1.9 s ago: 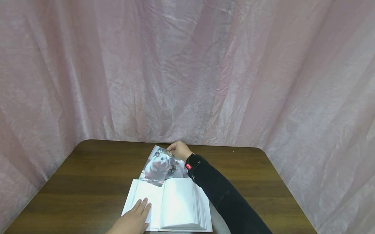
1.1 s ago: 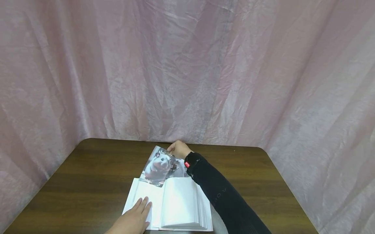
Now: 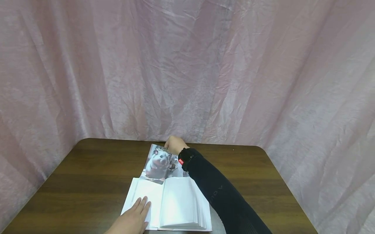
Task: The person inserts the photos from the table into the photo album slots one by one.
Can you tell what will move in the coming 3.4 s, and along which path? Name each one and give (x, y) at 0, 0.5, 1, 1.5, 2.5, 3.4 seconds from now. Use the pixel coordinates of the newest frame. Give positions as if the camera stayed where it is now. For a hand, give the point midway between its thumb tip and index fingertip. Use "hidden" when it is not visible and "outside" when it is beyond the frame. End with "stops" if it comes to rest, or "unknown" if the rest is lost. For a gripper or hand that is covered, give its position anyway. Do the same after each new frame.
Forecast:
crowned hamster photo: (156, 164) (153, 170) (150, 181) (149, 187) (148, 191) (146, 202)
right hand: (166, 148) (162, 152) (158, 163) (157, 167) (150, 173) (149, 178)

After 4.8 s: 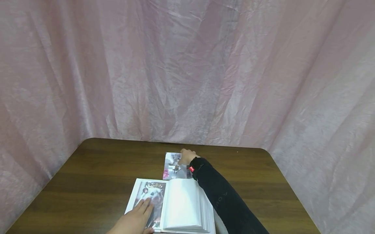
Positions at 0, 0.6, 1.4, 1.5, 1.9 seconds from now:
left hand: (152, 216) (153, 216) (152, 215) (154, 214) (172, 216)
right hand: (178, 158) (177, 159) (180, 152) (180, 150) (184, 148)

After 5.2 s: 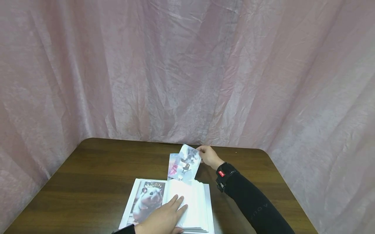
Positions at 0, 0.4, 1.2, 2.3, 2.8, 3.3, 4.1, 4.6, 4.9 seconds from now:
kitten photo with pink flowers: (187, 165) (185, 165) (182, 166) (182, 183) (181, 188) (181, 190) (181, 192) (181, 197) (181, 198)
right hand: (196, 152) (193, 150) (188, 148) (186, 164) (186, 170) (181, 169) (180, 169) (179, 174) (178, 174)

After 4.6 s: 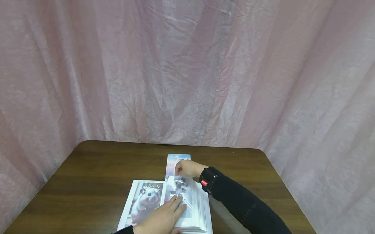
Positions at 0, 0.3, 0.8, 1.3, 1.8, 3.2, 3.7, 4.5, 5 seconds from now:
right hand: (176, 174) (176, 175) (175, 179) (175, 181) (177, 173) (183, 161) stops

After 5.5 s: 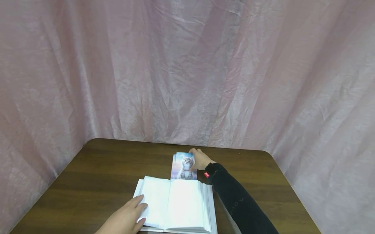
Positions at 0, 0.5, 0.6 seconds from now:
right hand: (187, 161) (190, 154) (190, 154)

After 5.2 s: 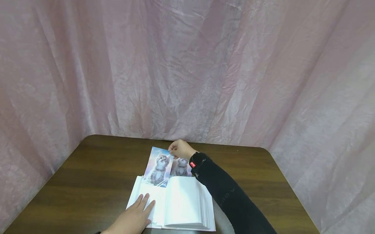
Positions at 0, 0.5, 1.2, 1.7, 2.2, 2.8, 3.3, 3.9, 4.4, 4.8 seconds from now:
pastel kitten photo: (158, 167) (155, 176) (153, 187) (153, 189) (152, 191) (150, 200) stops
right hand: (168, 152) (163, 160) (160, 170) (156, 170) (155, 173) (152, 178) (154, 175) (176, 156) (180, 156) (182, 154)

